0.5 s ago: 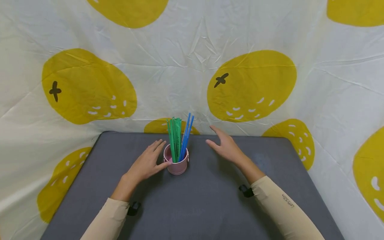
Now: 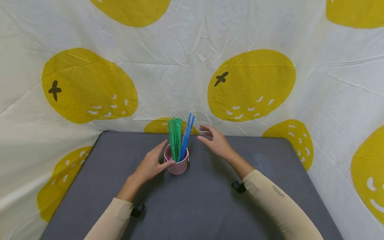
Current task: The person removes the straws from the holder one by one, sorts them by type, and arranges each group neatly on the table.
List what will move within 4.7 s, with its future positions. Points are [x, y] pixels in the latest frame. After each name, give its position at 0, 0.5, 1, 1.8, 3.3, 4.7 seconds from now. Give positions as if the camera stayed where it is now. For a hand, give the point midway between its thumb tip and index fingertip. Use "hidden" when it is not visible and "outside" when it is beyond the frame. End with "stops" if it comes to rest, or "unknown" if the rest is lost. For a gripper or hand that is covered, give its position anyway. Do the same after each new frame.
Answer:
blue wrapped straw: [187, 139] [187, 139] [187, 140] [192, 134] [218, 130] [203, 172]
right hand: [202, 132] [195, 131] [193, 131] [198, 122] [227, 115] [209, 155]

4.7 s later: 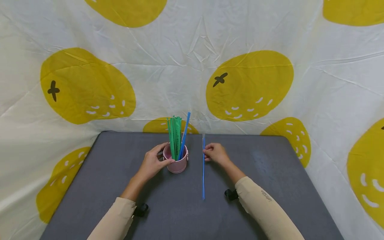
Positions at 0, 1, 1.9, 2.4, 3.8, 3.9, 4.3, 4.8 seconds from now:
blue wrapped straw: [185, 137] [185, 137] [185, 137] [185, 137] [188, 129] [189, 126] [195, 115] [208, 106]
right hand: [208, 151] [204, 158] [202, 143] [195, 132] [192, 122] [193, 120] [201, 107] [216, 95]

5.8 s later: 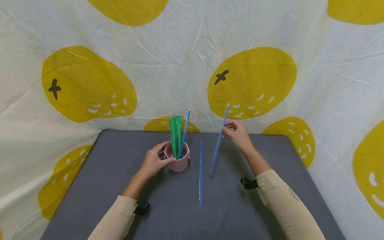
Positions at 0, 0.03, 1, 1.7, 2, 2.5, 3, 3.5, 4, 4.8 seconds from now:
blue wrapped straw: [220, 139] [220, 141] [211, 164] [212, 172] [211, 173] [210, 173] [213, 173] [213, 173] [209, 173] [209, 175]
right hand: [227, 127] [227, 128] [215, 153] [214, 159] [214, 161] [214, 161] [216, 160] [215, 162] [213, 162] [203, 140]

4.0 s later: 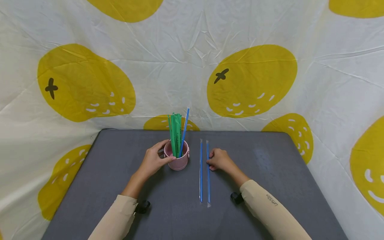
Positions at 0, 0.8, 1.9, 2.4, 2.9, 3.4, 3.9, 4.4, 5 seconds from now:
blue wrapped straw: [184, 133] [184, 133] [185, 134] [189, 129] [195, 117] [209, 110] [223, 120] [225, 140] [218, 165]
right hand: [212, 161] [203, 139] [189, 127] [194, 122] [202, 108] [217, 99] [231, 110] [233, 126] [223, 149]

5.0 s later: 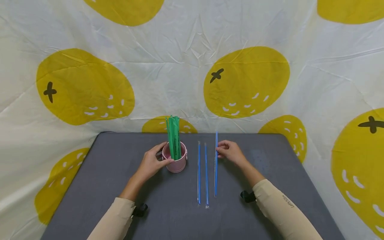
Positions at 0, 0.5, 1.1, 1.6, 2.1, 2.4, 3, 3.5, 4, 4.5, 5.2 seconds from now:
blue wrapped straw: [216, 165] [216, 172] [215, 175] stops
green wrapped straw: hidden hidden hidden hidden hidden hidden hidden hidden [179, 138] [180, 137] [186, 129]
right hand: [221, 148] [219, 158] [218, 161] [217, 162] [217, 156] [210, 147] [190, 133] [182, 129] [181, 129] [183, 128] [190, 116]

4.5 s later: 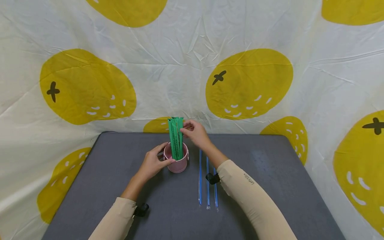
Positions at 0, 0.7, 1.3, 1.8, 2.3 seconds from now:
green wrapped straw: [181, 138] [187, 129] [199, 121] [218, 127] [224, 141]
right hand: [185, 128] [191, 117] [206, 102] [223, 106] [230, 121]

